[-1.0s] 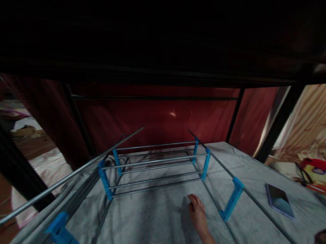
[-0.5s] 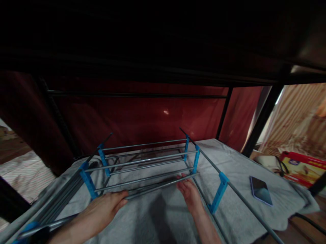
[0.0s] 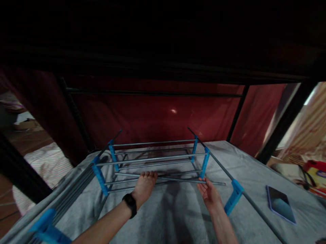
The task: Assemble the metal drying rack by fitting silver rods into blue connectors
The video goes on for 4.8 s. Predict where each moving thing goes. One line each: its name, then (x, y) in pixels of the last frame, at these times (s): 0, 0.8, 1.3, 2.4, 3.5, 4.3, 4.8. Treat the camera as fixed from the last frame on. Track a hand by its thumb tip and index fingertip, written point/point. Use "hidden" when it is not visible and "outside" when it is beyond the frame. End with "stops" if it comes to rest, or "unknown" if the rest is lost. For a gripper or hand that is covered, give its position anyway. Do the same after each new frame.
silver metal rod: (168, 179) (164, 179) (162, 179) (162, 174) (156, 170) stops
metal rack frame with blue connectors: (154, 167) (154, 167) (154, 167) (154, 167) (154, 167) (159, 162) (158, 162)
right hand: (205, 179)/(205, 180) (196, 179)/(192, 180) (196, 177)/(193, 178) (191, 171)/(191, 172) unknown

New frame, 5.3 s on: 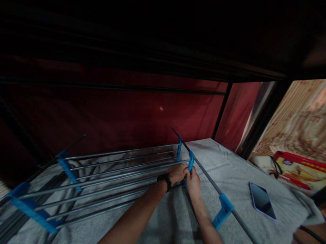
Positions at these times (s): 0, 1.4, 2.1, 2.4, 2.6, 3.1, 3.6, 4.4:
silver metal rod: (130, 187) (123, 189) stops
left hand: (187, 171)/(189, 173) (171, 167)/(178, 162) (181, 163)/(184, 160) (184, 161)/(186, 161) (187, 161)/(188, 162) stops
right hand: (189, 172)/(186, 168) (188, 164)/(188, 158) (189, 159)/(188, 158) (188, 160)/(187, 156) (188, 160)/(186, 156) (188, 161)/(186, 157) (188, 161)/(186, 156) (187, 165)/(189, 157)

